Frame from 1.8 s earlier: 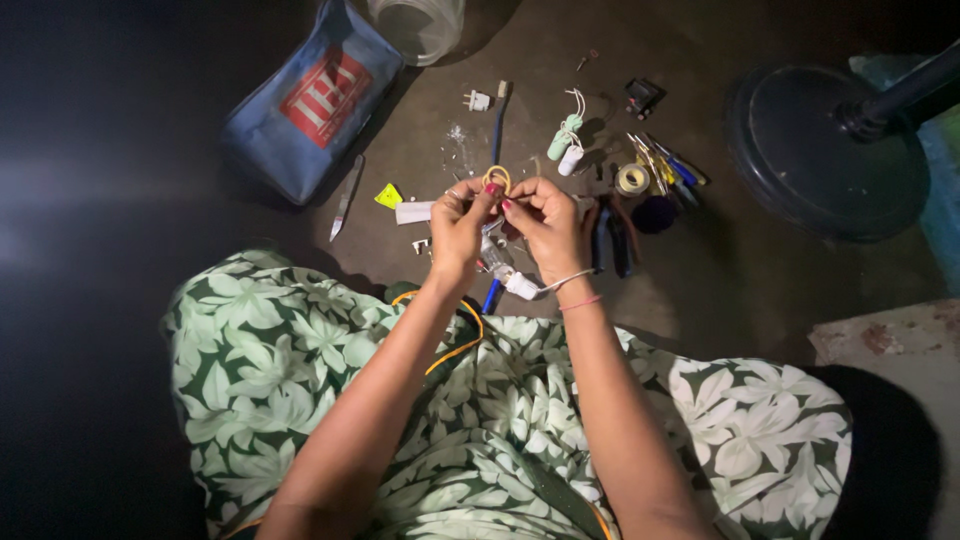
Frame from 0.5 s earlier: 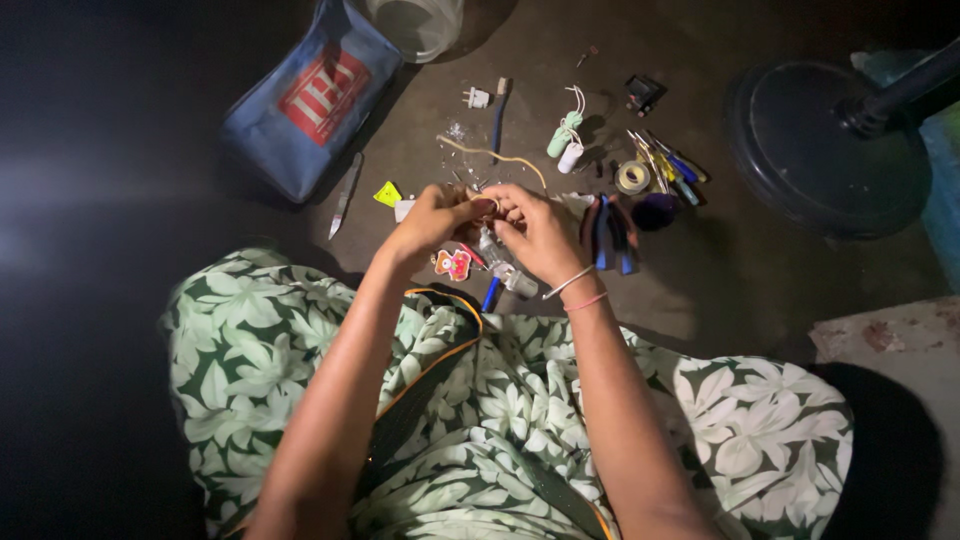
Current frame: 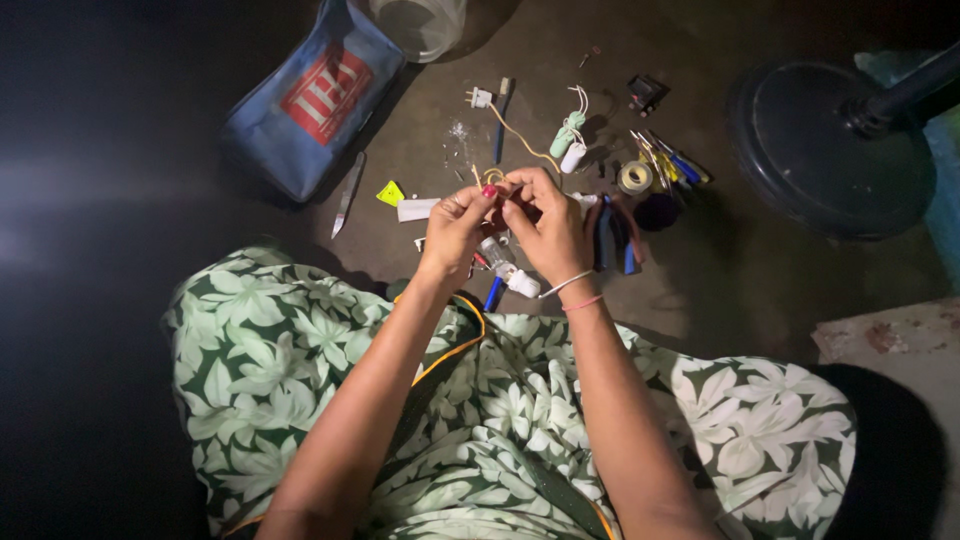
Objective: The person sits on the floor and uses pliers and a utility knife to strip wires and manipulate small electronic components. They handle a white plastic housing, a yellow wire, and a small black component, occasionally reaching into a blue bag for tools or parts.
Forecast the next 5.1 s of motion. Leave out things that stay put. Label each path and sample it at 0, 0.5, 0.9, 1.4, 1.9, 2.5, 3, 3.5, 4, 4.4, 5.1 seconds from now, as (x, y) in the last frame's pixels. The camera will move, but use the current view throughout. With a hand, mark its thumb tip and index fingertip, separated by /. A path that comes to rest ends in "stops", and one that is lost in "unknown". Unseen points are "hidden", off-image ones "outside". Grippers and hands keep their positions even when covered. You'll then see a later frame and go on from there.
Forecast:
yellow wire: (507, 168) (478, 169) (481, 176) (489, 196) (502, 215) (496, 239) (496, 224) (483, 200) (474, 177) (497, 223) (493, 214)
left hand: (487, 194)/(501, 197) (462, 174)/(475, 194) (456, 171)/(469, 192) (508, 233)/(508, 253) (491, 200)/(498, 228) (469, 190)/(480, 217) (503, 252)/(486, 262) (465, 192)/(482, 194) (467, 184)/(472, 199) (503, 245)/(505, 249) (498, 228)/(495, 248)
right hand: (506, 206)/(509, 183) (497, 231)/(497, 196) (503, 222)/(511, 203) (524, 229)/(505, 204) (518, 221)/(505, 224) (515, 245)/(517, 239) (510, 211)/(517, 201) (489, 218)/(481, 206) (504, 223)/(500, 212) (516, 214)/(523, 216) (518, 195)/(514, 200)

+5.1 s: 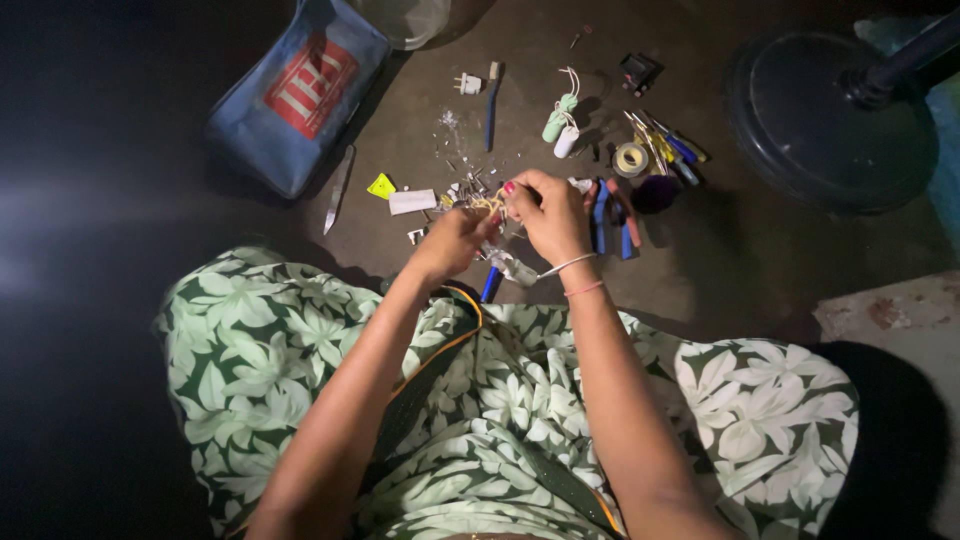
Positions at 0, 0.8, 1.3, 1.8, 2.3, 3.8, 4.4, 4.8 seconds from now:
yellow wire: (486, 206) (446, 166) (463, 167) (469, 179) (504, 200) (498, 184) (491, 174) (488, 180)
left hand: (491, 220)/(489, 240) (444, 166)/(460, 168) (450, 157)/(483, 179) (480, 186)/(501, 199) (505, 221)/(510, 233) (503, 210)/(510, 204) (474, 186)/(477, 187) (477, 193)/(478, 198)
right hand: (510, 186)/(507, 191) (480, 206)/(474, 196) (511, 199)/(505, 190) (525, 186)/(524, 172) (528, 180)/(535, 158) (518, 188)/(509, 185) (529, 176)/(518, 177) (513, 186)/(507, 179)

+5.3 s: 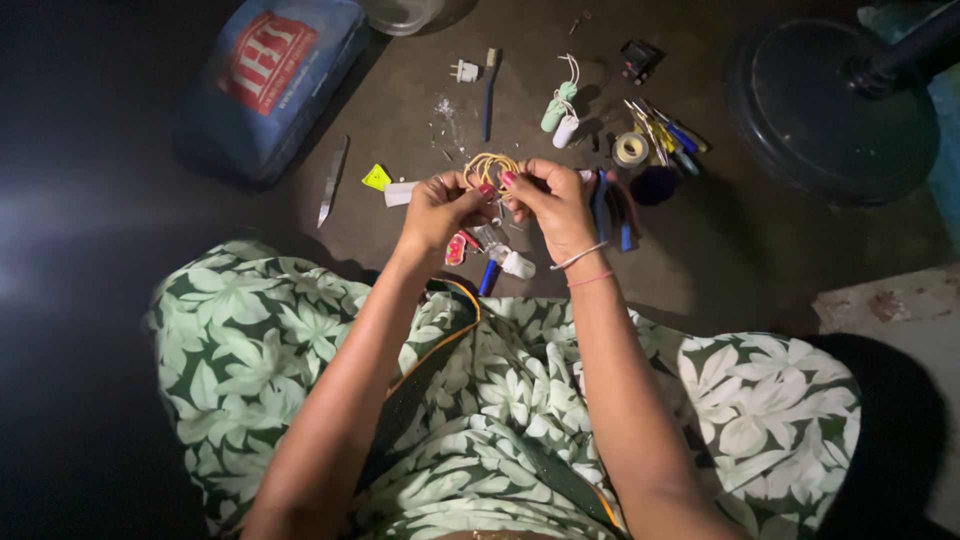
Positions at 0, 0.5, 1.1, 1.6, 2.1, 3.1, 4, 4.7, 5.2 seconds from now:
yellow wire: (490, 170) (510, 170) (537, 166) (534, 146) stops
small clear plastic packet: (512, 202) (512, 202) (512, 202) (512, 202) (512, 202) (521, 204) (472, 197) (476, 193) (480, 207)
left hand: (482, 188)/(481, 193) (465, 193)/(470, 182) (406, 179)/(401, 163) (403, 181)/(395, 164) (409, 177)/(398, 162) (466, 205)/(461, 185) (474, 205)/(476, 198) (472, 207)/(472, 187) (470, 197)/(476, 192)
right hand: (510, 178)/(507, 184) (521, 180)/(525, 182) (538, 181)/(546, 176) (535, 154)/(542, 150) (542, 151)/(552, 137) (529, 221)/(536, 208) (486, 211)/(489, 190) (489, 205)/(487, 188) (494, 209)/(490, 198)

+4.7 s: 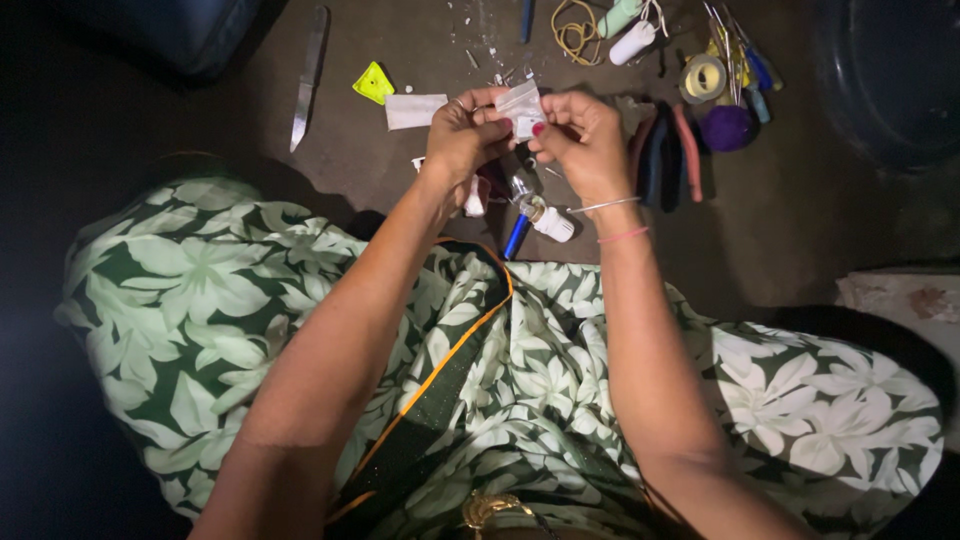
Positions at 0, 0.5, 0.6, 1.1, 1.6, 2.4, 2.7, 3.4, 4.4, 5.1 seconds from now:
small clear plastic packet: (521, 111) (524, 132) (525, 136) (525, 133) (526, 126) (614, 120) (616, 122) (619, 128) hidden hidden
small clear bottle with silver cap: (518, 183) (518, 183) (518, 183) (518, 183) (518, 183) (518, 183) (518, 183) (519, 173) (577, 119) (593, 104)
left hand: (507, 125)/(507, 96) (509, 113)/(513, 105) (516, 122)/(513, 100) (511, 124)/(508, 96) (509, 124)/(505, 95) (497, 127)/(494, 103) (500, 128)/(497, 102) (501, 127)/(499, 105) (500, 129)/(498, 107) (491, 129)/(490, 106)
right hand: (537, 132)/(538, 108) (542, 138)/(543, 125) (548, 130)/(545, 123) (544, 115)/(546, 96) (537, 129)/(546, 98) (632, 123)/(628, 109) (572, 134)/(575, 122) (515, 193)/(535, 165) (569, 134)/(580, 117) (596, 116)/(605, 105)

